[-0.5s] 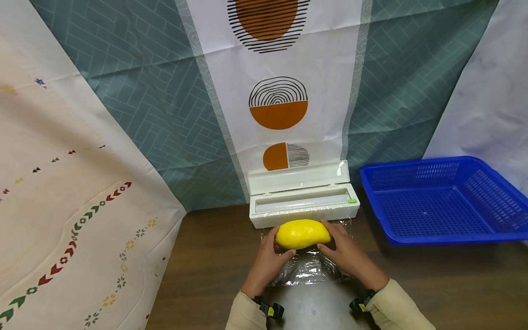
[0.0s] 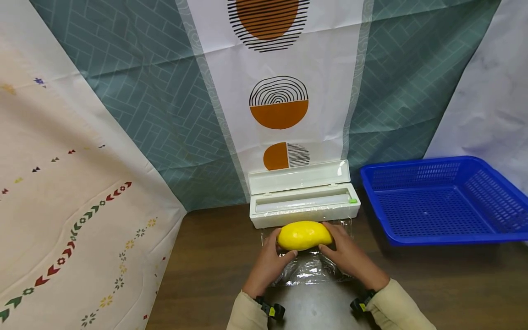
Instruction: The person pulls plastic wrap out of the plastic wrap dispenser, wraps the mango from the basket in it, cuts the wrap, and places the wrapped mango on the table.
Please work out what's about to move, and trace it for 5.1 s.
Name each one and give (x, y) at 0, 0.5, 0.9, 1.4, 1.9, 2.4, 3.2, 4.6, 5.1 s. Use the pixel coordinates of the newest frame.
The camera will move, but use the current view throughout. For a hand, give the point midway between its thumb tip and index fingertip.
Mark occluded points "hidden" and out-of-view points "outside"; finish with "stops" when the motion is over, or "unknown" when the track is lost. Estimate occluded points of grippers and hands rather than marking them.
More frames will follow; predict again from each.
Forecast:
left hand: (288, 241) (288, 242) (287, 242) (286, 242) (286, 241) (285, 240) (285, 251) (302, 275) (303, 273)
right hand: (320, 235) (321, 236) (322, 238) (323, 239) (323, 238) (323, 238) (320, 237) (328, 274) (332, 274)

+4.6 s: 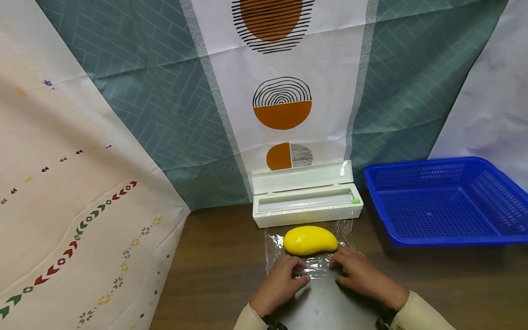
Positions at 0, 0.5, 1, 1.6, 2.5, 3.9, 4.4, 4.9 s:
clear plastic wrap sheet: (312, 256) (312, 255) (312, 255) (310, 246) (310, 239) stops
left hand: (305, 275) (305, 273) (306, 272) (301, 269) (283, 258) (280, 242) (293, 240) (312, 244)
right hand: (331, 274) (335, 274) (335, 271) (334, 263) (333, 254) (329, 238) stops

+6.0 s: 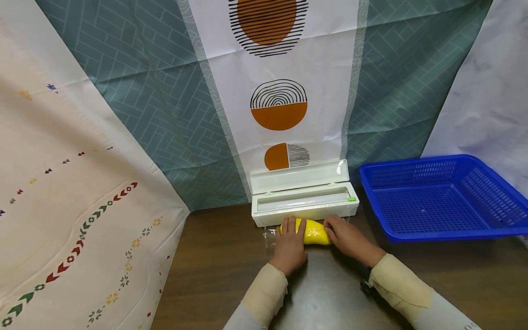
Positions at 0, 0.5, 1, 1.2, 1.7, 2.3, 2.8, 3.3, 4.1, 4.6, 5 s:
clear plastic wrap sheet: (306, 231) (306, 231) (306, 230) (306, 230) (306, 231) (307, 230) (306, 226) (307, 225) (306, 222) stops
left hand: (301, 234) (301, 230) (301, 229) (302, 229) (302, 232) (303, 234) (302, 232) (302, 230) (306, 232) (302, 226) (296, 224)
right hand: (323, 230) (311, 231) (309, 230) (308, 231) (309, 235) (308, 234) (308, 235) (311, 231) (310, 229) stops

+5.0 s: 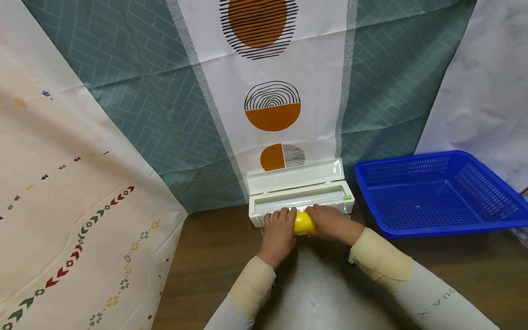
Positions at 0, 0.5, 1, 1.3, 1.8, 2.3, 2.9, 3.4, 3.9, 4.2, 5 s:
yellow mango: (302, 223) (301, 221) (300, 218) (300, 218) (299, 218) (300, 217) (298, 211) (296, 201) (295, 193) (295, 192) (293, 185)
clear plastic wrap sheet: (302, 219) (301, 218) (300, 216) (300, 216) (299, 216) (300, 215) (298, 210) (296, 202) (295, 196) stops
left hand: (292, 223) (293, 222) (292, 220) (291, 220) (286, 218) (286, 218) (283, 211) (281, 202) (280, 193) (280, 190) (277, 184)
right hand: (307, 225) (300, 218) (303, 219) (305, 217) (305, 218) (308, 216) (308, 210) (307, 197) (304, 189) (305, 186) (304, 180)

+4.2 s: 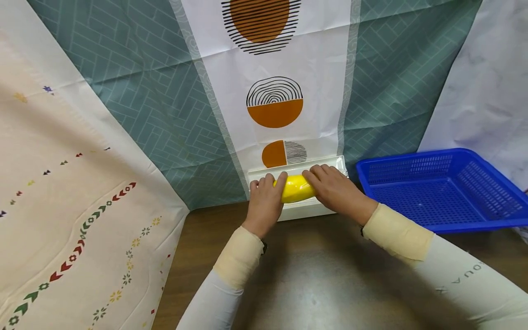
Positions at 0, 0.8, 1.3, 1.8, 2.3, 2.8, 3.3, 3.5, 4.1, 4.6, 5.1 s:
yellow mango: (296, 189) (295, 182) (294, 180) (295, 178) (299, 189) (304, 209) (308, 231) (309, 236) (309, 250) stops
clear plastic wrap sheet: (297, 192) (296, 189) (297, 190) (297, 189) (299, 190) (304, 206) (306, 219) (306, 224) stops
left hand: (281, 187) (279, 181) (279, 178) (278, 177) (279, 189) (284, 209) (289, 232) (291, 240) (301, 255) stops
right hand: (306, 183) (305, 177) (306, 175) (306, 172) (310, 184) (315, 205) (317, 227) (318, 235) (320, 247) (320, 248) (310, 249)

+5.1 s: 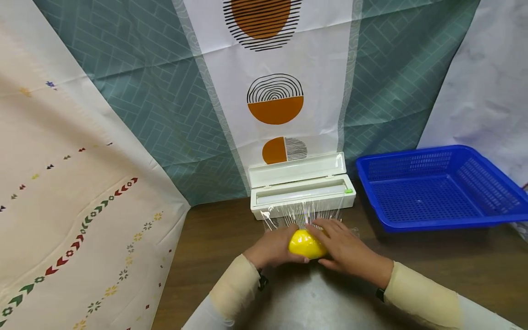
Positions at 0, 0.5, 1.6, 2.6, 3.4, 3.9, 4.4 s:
yellow mango: (308, 244) (305, 241) (307, 238) (305, 232) (305, 227) (303, 223) (304, 219)
clear plastic wrap sheet: (305, 224) (305, 223) (305, 221) (304, 217) (304, 215) stops
left hand: (302, 248) (300, 245) (303, 241) (301, 236) (296, 229) (292, 224) (292, 223)
right hand: (310, 245) (308, 242) (308, 239) (306, 234) (307, 228) (305, 222) (311, 220)

